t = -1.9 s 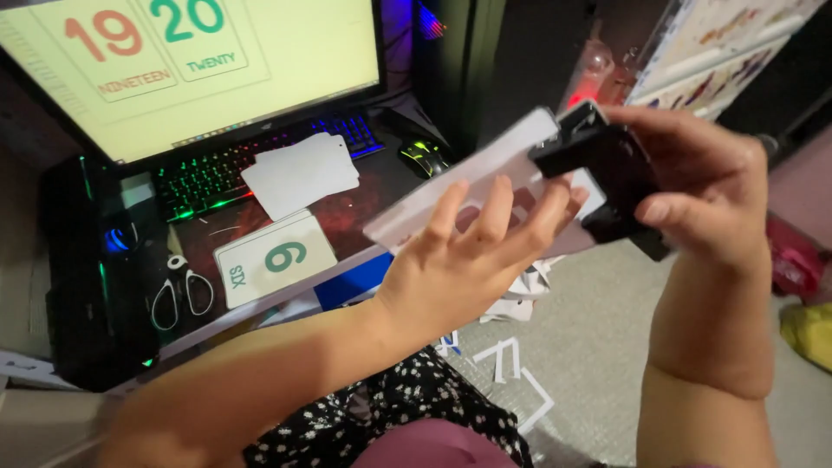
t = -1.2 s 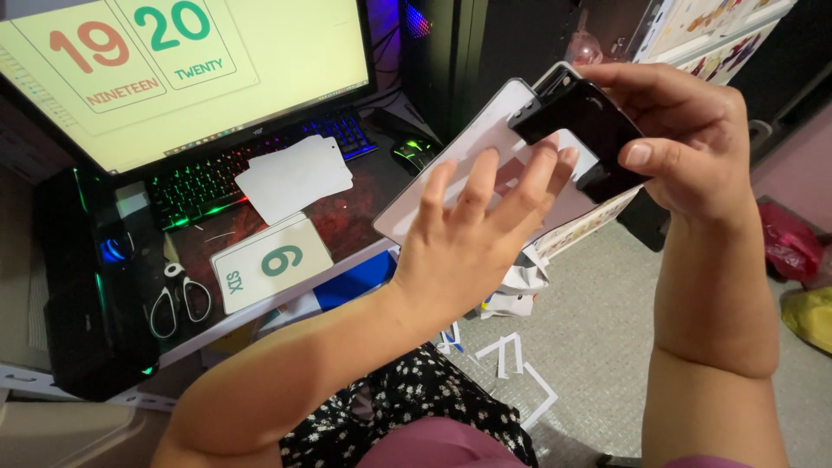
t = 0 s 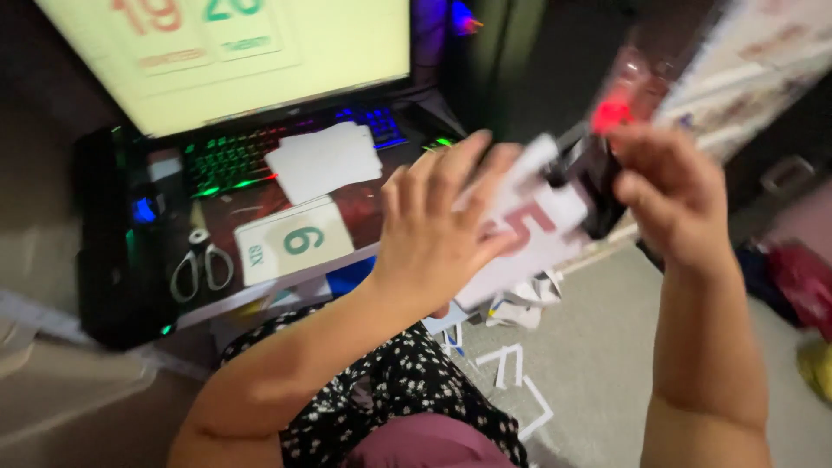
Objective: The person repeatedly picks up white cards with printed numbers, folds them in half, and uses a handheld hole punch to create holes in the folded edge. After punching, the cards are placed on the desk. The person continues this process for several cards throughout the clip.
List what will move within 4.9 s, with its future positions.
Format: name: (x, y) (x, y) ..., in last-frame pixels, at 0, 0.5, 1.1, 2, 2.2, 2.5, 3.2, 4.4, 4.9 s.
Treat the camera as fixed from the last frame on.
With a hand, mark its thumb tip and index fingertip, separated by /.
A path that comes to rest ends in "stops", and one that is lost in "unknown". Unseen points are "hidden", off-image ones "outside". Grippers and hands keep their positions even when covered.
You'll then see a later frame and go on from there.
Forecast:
black hole punch: (591, 175) (446, 202) (408, 186) (413, 191) (412, 190) (410, 188) (408, 194) (368, 206) (368, 206)
white number 5 card: (514, 227) (345, 229) (317, 137) (287, 158) stops
white number 6 card: (294, 242) (294, 242) (294, 242) (294, 242) (294, 242) (287, 230) (275, 237) (394, 361) (412, 351)
left hand: (517, 243)/(505, 154) (314, 239)/(311, 209) (302, 178)/(296, 159) (292, 291)/(292, 242) (292, 291)/(293, 252) (290, 262)/(284, 260) (286, 266)/(278, 274) (396, 313)/(395, 289) (393, 300)/(397, 285)
right hand: (621, 189)/(622, 138) (463, 191)/(463, 182) (417, 179)/(420, 176) (426, 186)/(433, 180) (425, 184)/(432, 179) (423, 182)/(430, 172) (430, 184)/(439, 169) (392, 366)/(393, 334) (416, 319)/(409, 295)

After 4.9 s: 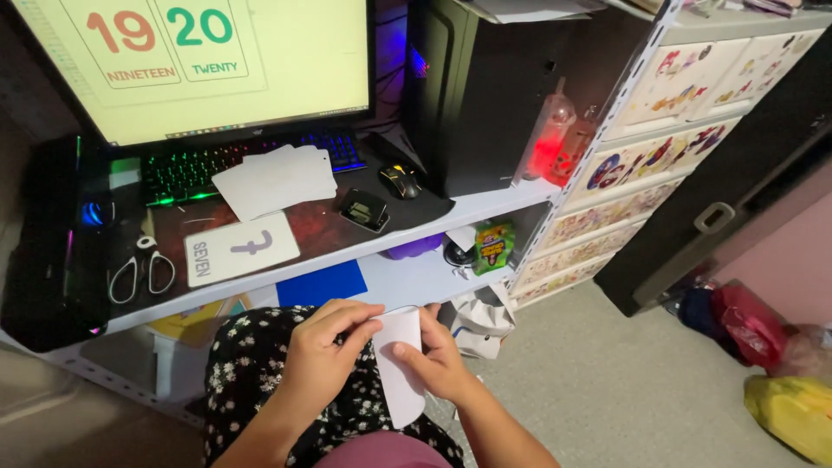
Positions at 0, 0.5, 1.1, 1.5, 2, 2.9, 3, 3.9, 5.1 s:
black hole punch: (365, 211) (365, 211) (365, 211) (365, 211) (365, 211) (365, 211) (365, 211) (404, 272) (396, 305)
white number 6 card: (399, 364) (411, 354) (402, 359) (395, 365) (390, 369) (377, 349) (356, 335) (345, 349) (356, 352)
left hand: (377, 324)/(381, 309) (390, 313)/(390, 297) (378, 322)/(378, 311) (375, 328)/(374, 317) (369, 329)/(372, 320) (350, 327)/(346, 319) (334, 321)/(330, 309) (346, 329)/(359, 306) (372, 320)/(369, 326)
right hand: (398, 344)/(391, 321) (414, 326)/(416, 311) (416, 333)/(410, 320) (406, 335)/(400, 324) (404, 337)/(400, 325) (416, 286)/(401, 291) (405, 252)/(401, 245) (428, 290)/(451, 248) (436, 319)/(435, 269)

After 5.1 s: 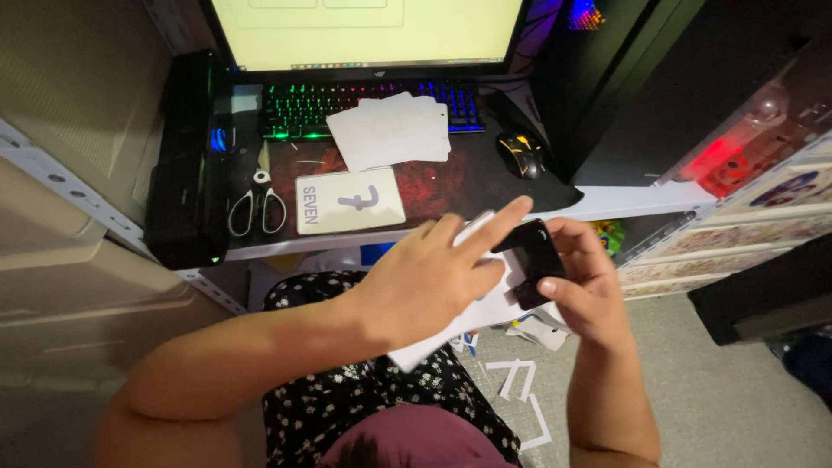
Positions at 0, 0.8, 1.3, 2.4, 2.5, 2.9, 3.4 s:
black hole punch: (533, 261) outside outside outside outside (823, 164) (771, 157)
white number 6 card: (462, 299) (733, 219) (724, 215) (717, 203) (719, 202) (710, 197) (663, 189)
left hand: (478, 270)/(472, 274) (722, 250)/(815, 231) (726, 256)/(797, 229) (710, 232)/(790, 212) (712, 236)/(789, 210) (697, 228)/(774, 202) (661, 222)/(722, 200)
right hand: (542, 285)/(550, 231) outside outside outside outside (826, 215)/outside (780, 192)/(831, 139)

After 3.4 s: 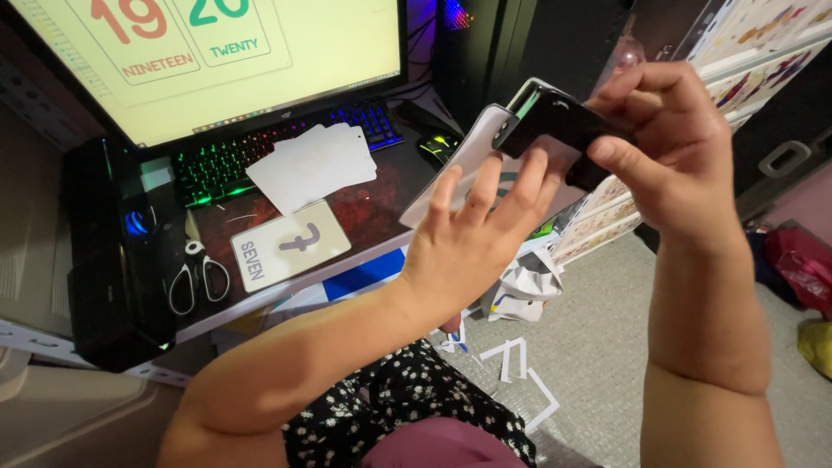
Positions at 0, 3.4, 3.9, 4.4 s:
black hole punch: (556, 131) (361, 210) stops
white number 6 card: (491, 179) (261, 182) stops
white number 7 card: (290, 246) (279, 253) (279, 251) (294, 227)
left hand: (522, 201)/(559, 169) (304, 278)/(303, 258) (297, 266)/(295, 268) (281, 248)/(280, 247)

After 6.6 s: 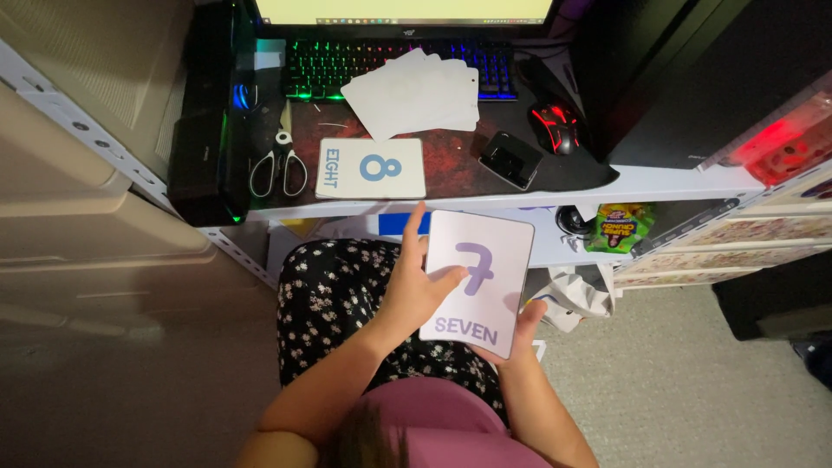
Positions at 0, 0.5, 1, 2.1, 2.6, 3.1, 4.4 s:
white number 7 card: (474, 281) (473, 280) (476, 297) (473, 313) (469, 326) (466, 323) (444, 270)
left hand: (465, 273)/(419, 205) (478, 293)/(438, 222) (473, 287)/(462, 285) (462, 268)/(464, 253) (461, 272)/(466, 261) (462, 274)/(465, 263) (426, 245)/(425, 228)
right hand: (547, 302)/(471, 270) (452, 339)/(508, 237) (460, 311)/(494, 248) (469, 304)/(484, 276) (479, 302)/(489, 268) (488, 283)/(493, 259) (515, 200)/(516, 197)

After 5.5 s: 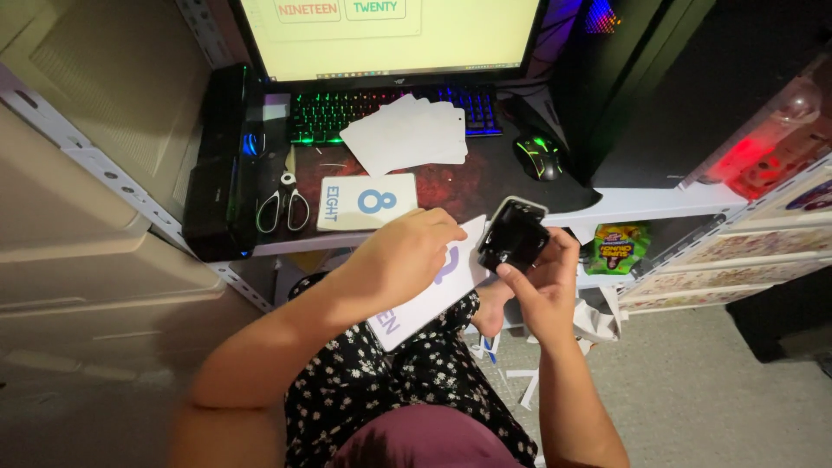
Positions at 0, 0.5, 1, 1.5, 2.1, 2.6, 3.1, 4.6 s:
black hole punch: (514, 237) (520, 241) (513, 262) (510, 263) (506, 266) (513, 263) (520, 254) outside
white number 7 card: (429, 286) (432, 284) (427, 298) (428, 304) (432, 306) (443, 298) (464, 306) (724, 205)
left hand: (439, 248)/(456, 241) (452, 246)/(458, 247) (446, 244)/(458, 234) (446, 255)/(459, 246) (449, 253)/(467, 231) (451, 255)/(474, 238) (466, 264)/(483, 268) (741, 230)/(806, 186)
right hand: (504, 266)/(548, 232) (506, 271)/(550, 235) (514, 282)/(535, 239) (512, 285)/(534, 240) (507, 288)/(533, 244) (519, 281)/(522, 242) (534, 275)/(534, 224) outside

